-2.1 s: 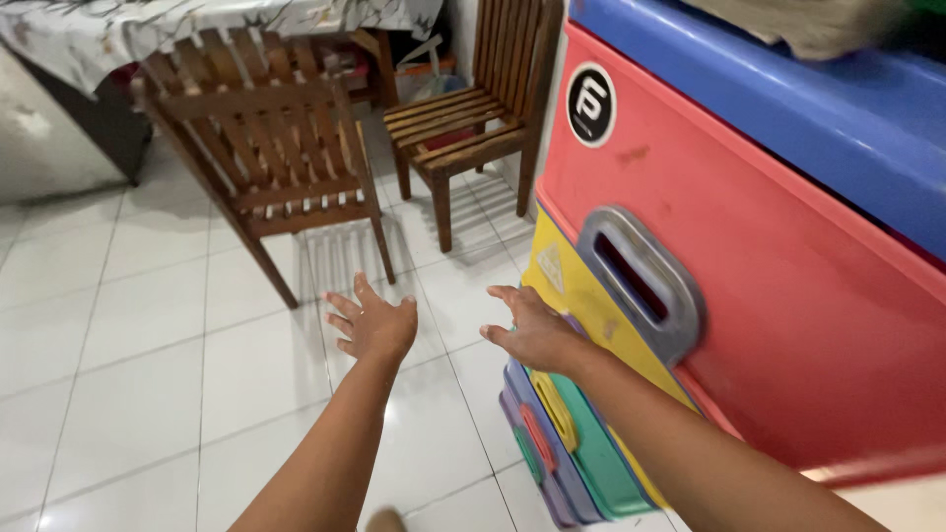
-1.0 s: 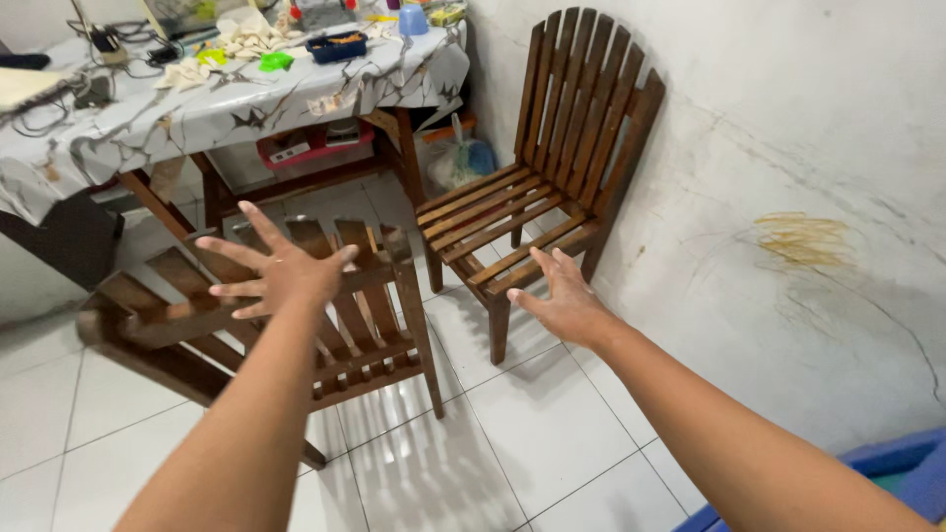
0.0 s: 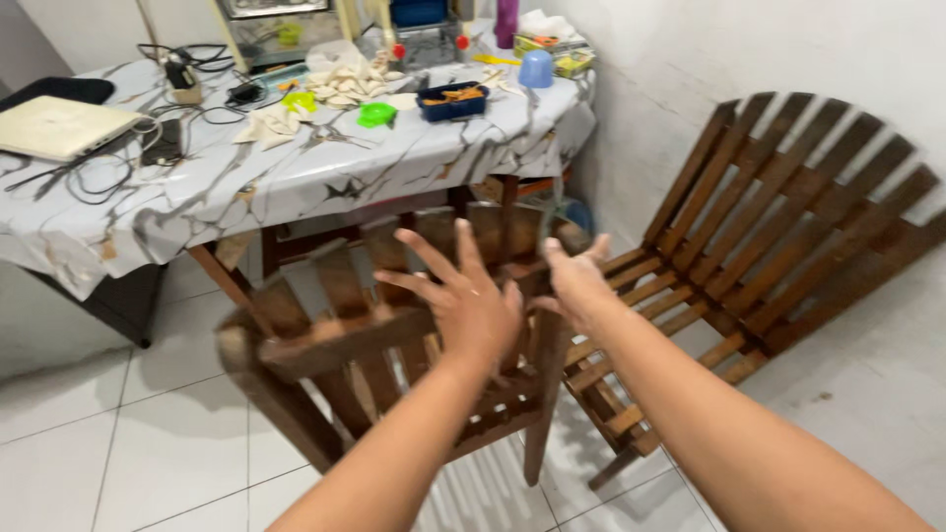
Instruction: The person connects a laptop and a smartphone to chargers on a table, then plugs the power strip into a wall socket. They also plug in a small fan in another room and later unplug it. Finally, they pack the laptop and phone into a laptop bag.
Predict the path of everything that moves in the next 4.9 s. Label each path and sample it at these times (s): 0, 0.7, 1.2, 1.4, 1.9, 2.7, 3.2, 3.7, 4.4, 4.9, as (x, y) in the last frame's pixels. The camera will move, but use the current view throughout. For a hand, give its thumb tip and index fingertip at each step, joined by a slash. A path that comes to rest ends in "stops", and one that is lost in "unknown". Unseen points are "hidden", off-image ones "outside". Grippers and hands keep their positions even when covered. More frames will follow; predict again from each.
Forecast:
wooden slatted chair: (414, 347) (455, 358) (481, 373) stops
left hand: (520, 280)/(459, 221) (572, 319)/(596, 282) (258, 251)/(265, 264) (115, 272)/(159, 305) (0, 284)/outside (24, 162)/outside (53, 139)/(27, 151) (74, 124)/(40, 99) (155, 126)/(163, 137) (153, 124)/(166, 139)
right hand: (548, 244)/(605, 240) (630, 244)/(638, 222) (368, 196)/(384, 160) (252, 212)/(272, 180) (181, 226)/(171, 190) (112, 139)/(118, 128) (186, 126)/(221, 120) (162, 100)/(174, 100) (215, 125)/(219, 132) (202, 137)/(201, 139)

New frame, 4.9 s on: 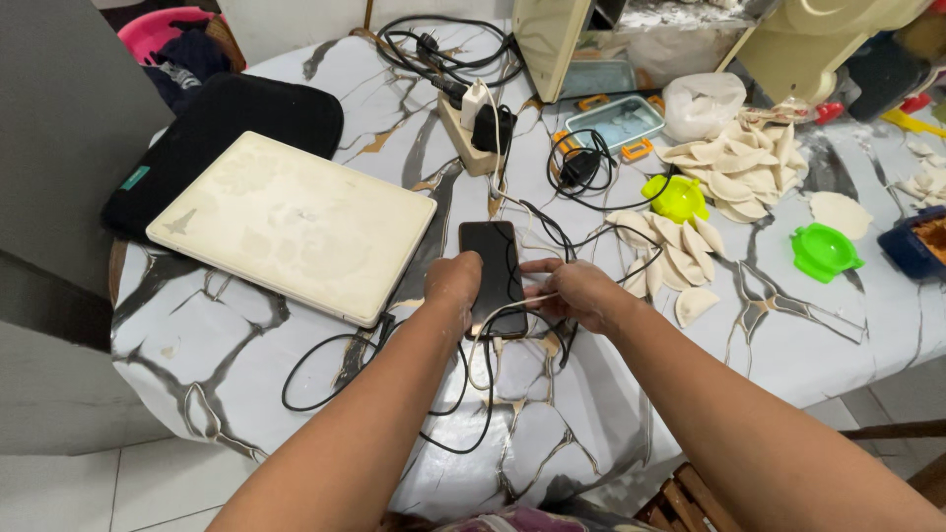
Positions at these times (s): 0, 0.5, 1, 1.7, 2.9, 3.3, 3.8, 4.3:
black smartphone: (492, 278) (496, 275) (408, 229) (262, 201) (353, 203) (351, 211) (330, 223) (400, 216)
left hand: (476, 261)/(475, 273) (474, 263)/(475, 274) (386, 202)/(437, 205) (147, 165)/(264, 148) (238, 183)/(357, 153) (241, 194)/(352, 167) (227, 189)/(341, 177) (309, 174)/(411, 173)
right hand: (547, 284)/(523, 271) (525, 269)/(511, 261) (520, 243)/(501, 247) (466, 220)/(485, 192) (417, 281)/(430, 279) (417, 280)/(442, 287) (447, 281)/(463, 281) (453, 233)/(440, 239)

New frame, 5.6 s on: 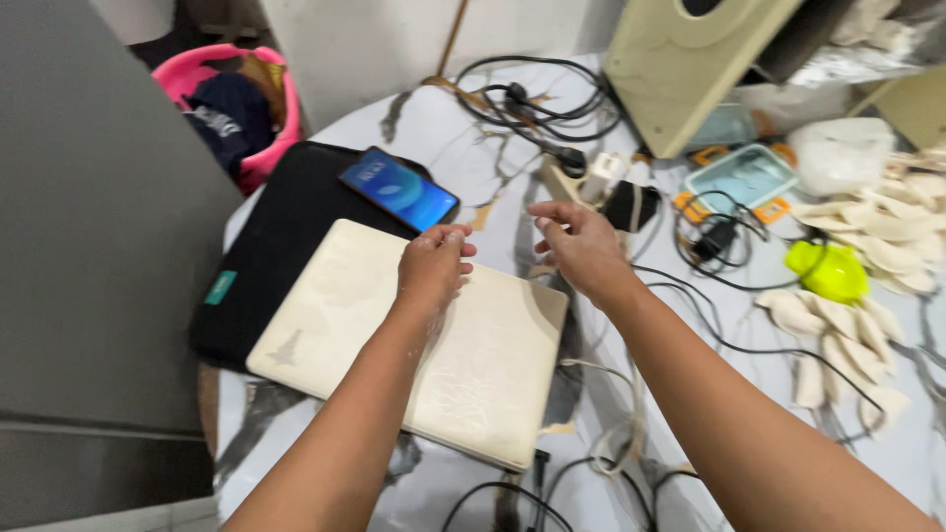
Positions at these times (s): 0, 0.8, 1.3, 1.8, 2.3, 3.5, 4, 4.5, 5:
white phone charger with cable: (602, 176) (604, 176) (598, 171) (612, 131) (589, 219) (667, 359) (631, 297) (605, 299) (662, 345)
left hand: (460, 232)/(472, 232) (592, 240)/(585, 211) (592, 234)/(587, 216) (599, 217)/(583, 212) (580, 201)/(598, 217) (675, 335)/(659, 320) (624, 277)/(614, 263) (582, 270)/(559, 260) (667, 335)/(662, 317)
right hand: (543, 222)/(533, 215) (603, 192)/(620, 164) (583, 186)/(610, 152) (599, 137)/(622, 106) (667, 218)/(637, 237) (699, 284)/(727, 314) (653, 306)/(635, 327) (661, 371)/(646, 386) (709, 245)/(725, 283)

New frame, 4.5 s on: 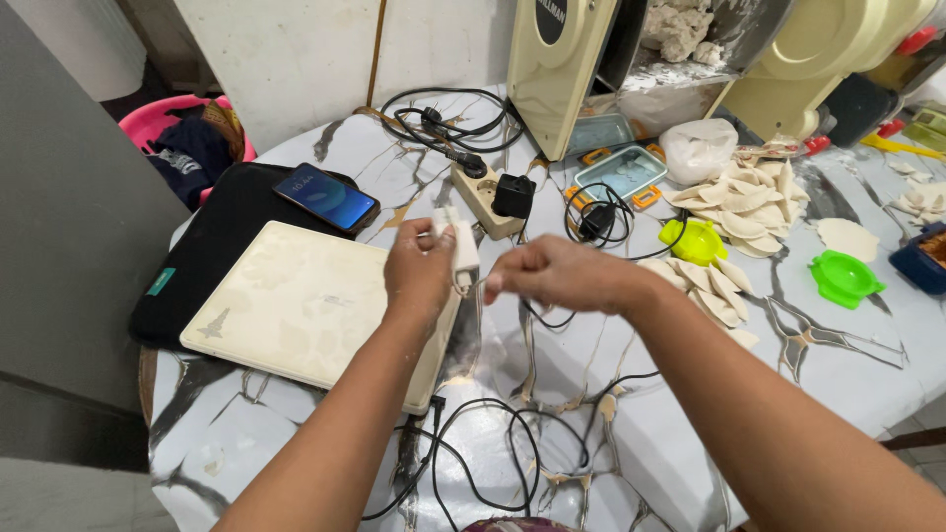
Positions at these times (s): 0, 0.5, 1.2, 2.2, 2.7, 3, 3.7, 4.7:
white phone charger with cable: (460, 247) (506, 279) (466, 248) (466, 259) (470, 211) (420, 195) (501, 281) (478, 279)
left hand: (451, 232)/(438, 229) (501, 266)/(509, 260) (460, 226)/(467, 235) (463, 248)/(462, 237) (452, 198)/(456, 197) (408, 184)/(401, 187) (491, 278)/(492, 260) (467, 271)/(471, 262)
right hand: (489, 288)/(489, 308) (534, 199)/(553, 229) (547, 245)/(562, 165) (486, 217)/(513, 238) (482, 253)/(490, 284) (465, 282)/(484, 314) (503, 206)/(521, 233) (475, 250)/(492, 252)

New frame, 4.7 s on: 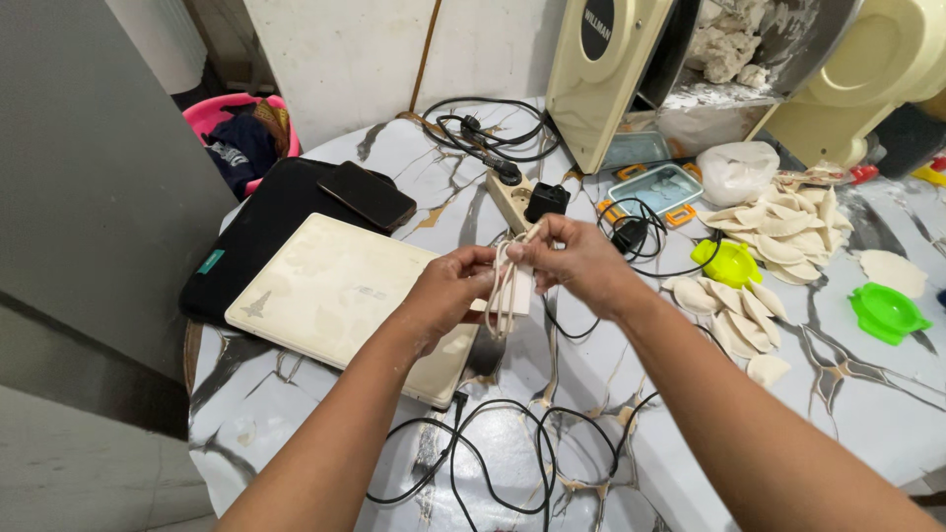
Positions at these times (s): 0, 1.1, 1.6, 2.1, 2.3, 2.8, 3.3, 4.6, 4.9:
white phone charger with cable: (510, 281) (310, 188) (320, 199) (308, 194) (308, 194) (308, 194) hidden hidden hidden
left hand: (501, 272)/(504, 264) (302, 169)/(298, 180) (316, 180)/(263, 195) (300, 216)/(269, 200) (260, 291)/(266, 277) outside outside unknown
right hand: (512, 251)/(527, 255) (421, 199)/(426, 208) (431, 213)/(438, 222) (391, 242)/(402, 247) (300, 290)/(318, 297) outside outside unknown

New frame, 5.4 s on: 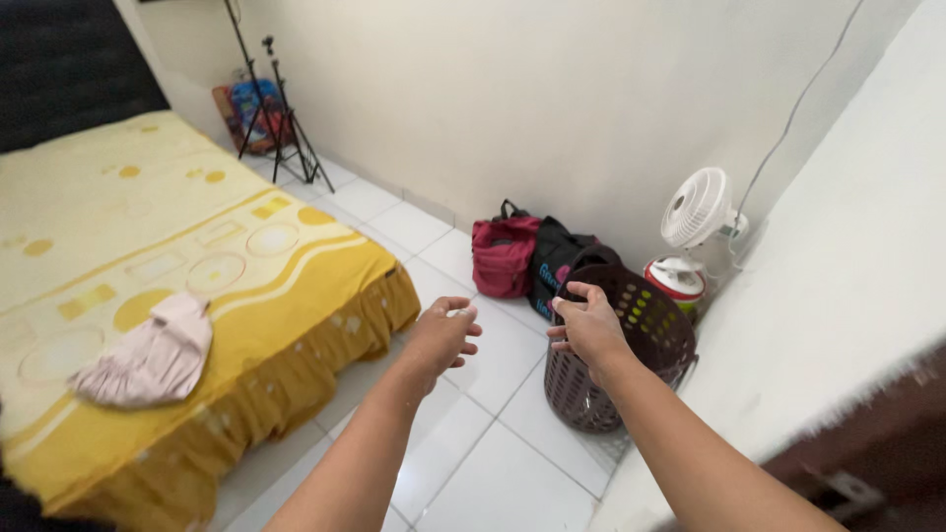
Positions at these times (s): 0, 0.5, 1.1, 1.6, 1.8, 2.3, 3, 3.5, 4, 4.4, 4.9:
fan power cord with plug: (806, 92) (806, 92) (806, 92) (806, 92) (806, 92) outside outside (676, 140) (747, 155) (781, 186) (739, 259)
left hand: (471, 308)/(469, 302) (592, 181)/(595, 186) (751, 45)/(761, 50) outside outside outside outside (647, 108)/(665, 118) (650, 168)/(660, 217) (637, 203)/(623, 218) (648, 148)/(641, 165)
right hand: (555, 296)/(567, 285) (689, 193)/(705, 191) outside outside outside outside (923, 5)/(924, 22) (629, 157)/(633, 172) (670, 125)/(666, 136) (743, 134)/(768, 139) (728, 196)/(728, 207)

